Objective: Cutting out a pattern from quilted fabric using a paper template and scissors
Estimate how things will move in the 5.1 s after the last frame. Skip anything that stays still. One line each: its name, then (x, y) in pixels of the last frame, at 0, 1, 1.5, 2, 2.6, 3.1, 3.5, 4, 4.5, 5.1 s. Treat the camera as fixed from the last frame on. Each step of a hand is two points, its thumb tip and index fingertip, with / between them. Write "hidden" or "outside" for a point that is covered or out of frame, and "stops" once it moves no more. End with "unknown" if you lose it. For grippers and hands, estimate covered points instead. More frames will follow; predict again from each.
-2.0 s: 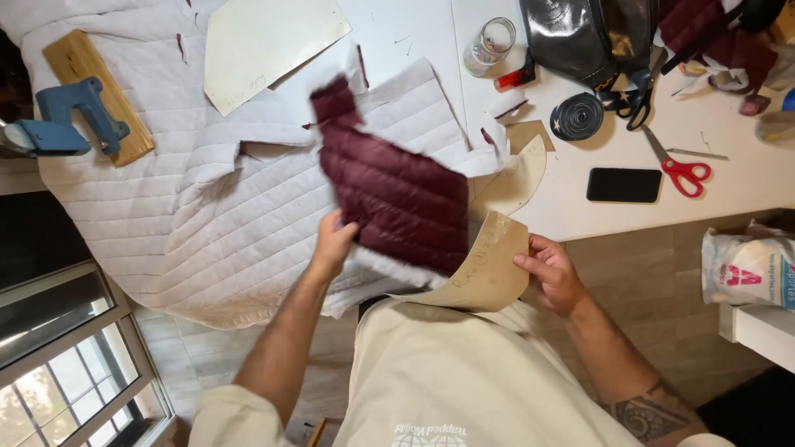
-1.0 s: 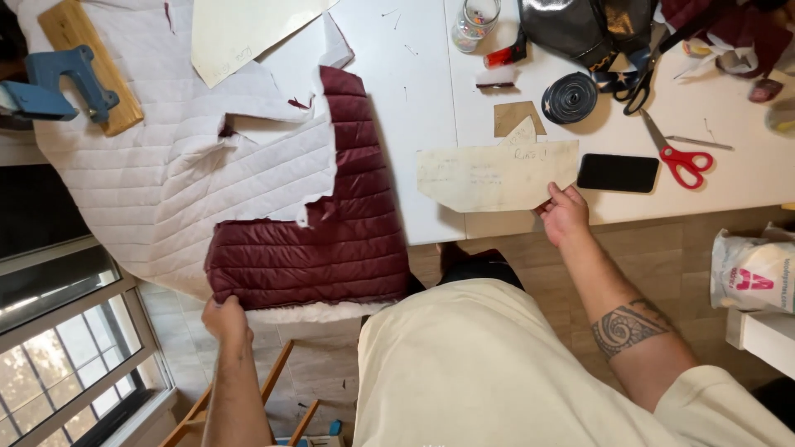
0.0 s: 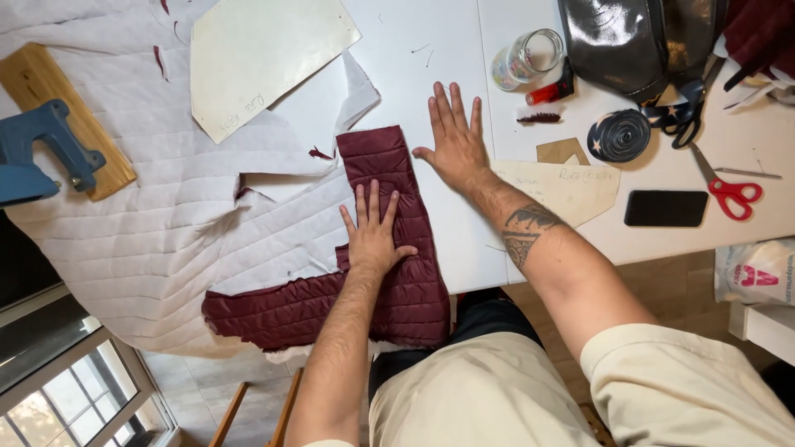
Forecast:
white and maroon quilted fabric: (242, 246) (242, 246) (242, 246) (245, 247) (261, 274) (258, 267) (258, 262) (255, 261) (258, 272) (264, 281)
long paper template with angled corners: (556, 191) (556, 191) (526, 195) (532, 198) (563, 191) (518, 239) (507, 223) (524, 209) (618, 215) (697, 164)
small half-oval paper template: (533, 246) (533, 246) (533, 246) (533, 246) (533, 246) (533, 246) (594, 197) (645, 190) stops
left hand: (417, 251)/(397, 190) (419, 250)/(396, 189) (403, 262)/(367, 221) (385, 291)/(375, 261) (483, 279)/(488, 254) (436, 278)/(439, 257) (429, 281)/(433, 256) (437, 277)/(440, 252) (501, 262)/(509, 249) (435, 282)/(370, 282)
right hand: (408, 149)/(430, 100) (444, 207)/(463, 163) (558, 211)/(611, 162) (563, 218)/(599, 176) (614, 204)/(628, 189) (587, 258)/(590, 247) (563, 238)/(563, 218) (570, 240)/(570, 222) (681, 253)/(668, 217) (759, 246)/(768, 225)

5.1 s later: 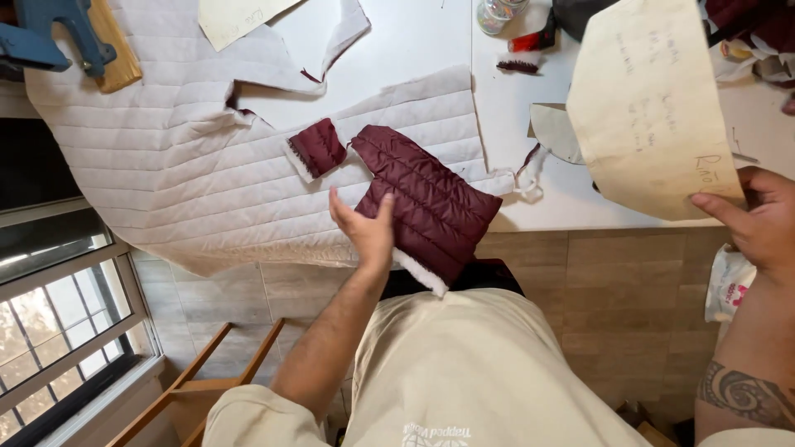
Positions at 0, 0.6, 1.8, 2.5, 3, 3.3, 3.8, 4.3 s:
white and maroon quilted fabric: (234, 168) (247, 179) (219, 161) (230, 165) (241, 165) stops
long paper template with angled corners: (648, 109) (612, 94) (408, 144) (398, 149) (405, 147) stops
left hand: (389, 196)/(331, 189) (566, 296)/(580, 236) (277, 174)/(238, 158) (265, 138)/(219, 120) (408, 184)/(392, 137) (419, 178)/(405, 130) stops
right hand: (696, 196)/(707, 176) (700, 151)/(723, 140) (452, 104)/(472, 88) (454, 111)/(468, 98) (475, 159)/(494, 142) (499, 207)/(513, 193) (545, 175)/(564, 162) (444, 39)/(457, 20)

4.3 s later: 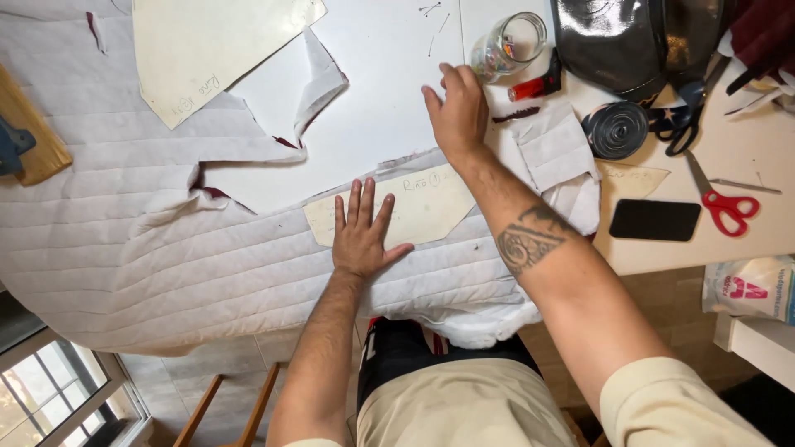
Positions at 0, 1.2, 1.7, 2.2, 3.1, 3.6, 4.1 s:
sewing pin: hidden hidden hidden hidden (481, 234) (452, 224) (469, 198)
left hand: (414, 245)/(393, 193) (415, 241)/(391, 192) (415, 242)/(392, 192) (416, 241)/(392, 192) (411, 260)/(386, 213) (389, 261)/(379, 203) (419, 182)/(426, 146)
right hand: (428, 89)/(441, 66) (433, 62)/(437, 62) (436, 82)/(440, 72) (437, 71)/(440, 73) (487, 233)/(487, 231) (456, 226)/(458, 223) (477, 192)/(477, 198)

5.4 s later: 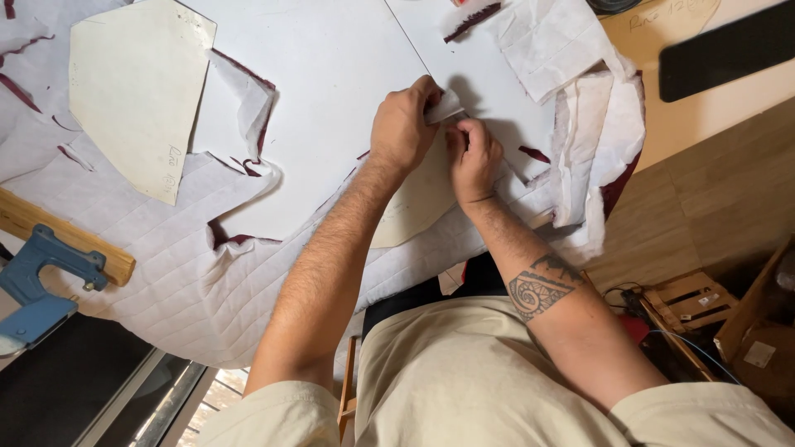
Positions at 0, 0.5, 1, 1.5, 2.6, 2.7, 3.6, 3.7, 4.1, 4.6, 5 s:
long paper template with angled corners: (416, 192) (412, 198) (412, 199) (410, 203) (386, 203) stops
left hand: (429, 124)/(433, 105) (428, 130)/(441, 88) (416, 133)/(449, 85) (414, 133)/(448, 84) (356, 197)/(330, 145) (327, 211)/(300, 176) (322, 251)/(305, 241) (323, 243)/(301, 230) (318, 228)/(302, 215) (327, 221)/(310, 209) (329, 216)/(310, 207)
right hand: (459, 129)/(458, 131) (459, 121)/(457, 123) (455, 121)/(457, 123) (455, 128)/(451, 127) (425, 125)/(426, 124) (360, 93)/(361, 91) outside outside outside outside outside

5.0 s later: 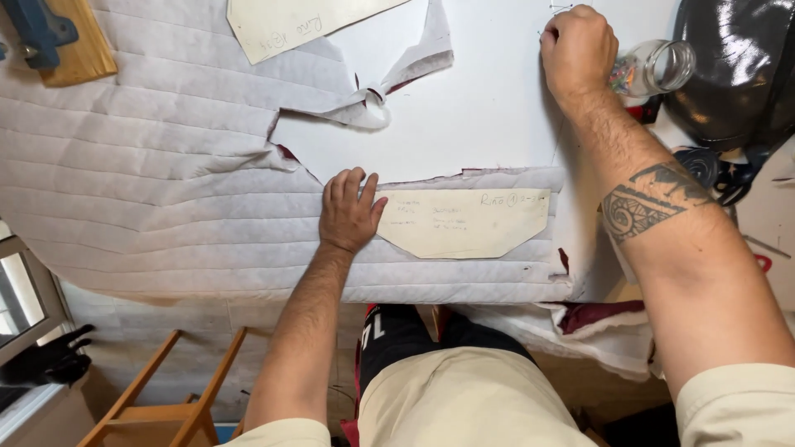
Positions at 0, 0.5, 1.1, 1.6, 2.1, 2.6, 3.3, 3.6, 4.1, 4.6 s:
white and maroon quilted fabric: (267, 211) (267, 211) (267, 211) (267, 211) (267, 211) (254, 193) stops
sewing pin: hidden hidden (432, 188) (390, 195) (394, 204) (385, 213) (384, 211) (383, 215) stops
left hand: (384, 196)/(373, 176) (385, 194)/(374, 176) (374, 193)/(370, 180) (366, 184)/(363, 188) (366, 186)/(375, 175) (370, 196)/(378, 176) (373, 202)/(381, 184) (372, 203)/(389, 178) (374, 208)/(398, 180) (373, 204)/(397, 179)
right hand: (552, 37)/(550, 35) (551, 36)/(551, 38) (436, 188)/(437, 194) (401, 205)/(396, 209) (403, 209)/(400, 212) (389, 216)/(388, 224) (380, 211)/(379, 220) (376, 215)/(376, 224) (377, 222)/(377, 226) (382, 219)/(380, 222)

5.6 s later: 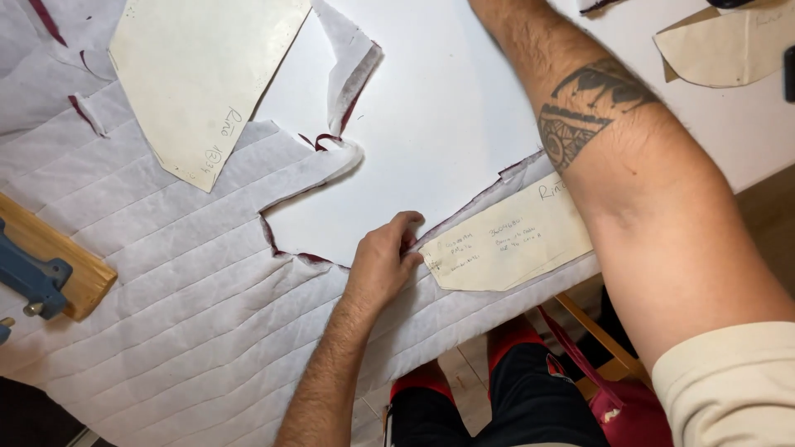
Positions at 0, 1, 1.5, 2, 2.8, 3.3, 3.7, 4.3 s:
white and maroon quilted fabric: (286, 320) (286, 320) (286, 320) (295, 324) (304, 315) (312, 318) (353, 323) (295, 319)
long paper template with angled corners: (522, 236) (522, 236) (522, 236) (558, 182) (576, 185) (547, 197) (529, 210) (536, 202)
sewing pin: hidden (574, 226) (531, 220) (541, 222) (534, 231) (537, 234) stops
left hand: (417, 260)/(418, 219) (382, 232)/(380, 202) (469, 216)/(454, 162) (483, 219)/(483, 127) (497, 226)/(503, 120) (516, 220)/(491, 192) (482, 226)/(482, 213) (490, 218)/(502, 227)
right hand: outside/(488, 7) (594, 223)/(582, 232) (541, 221)/(530, 221) (551, 220)/(539, 221) (538, 228)/(535, 234) (541, 230)/(538, 231) (540, 229)/(536, 231) (521, 259)/(542, 238)

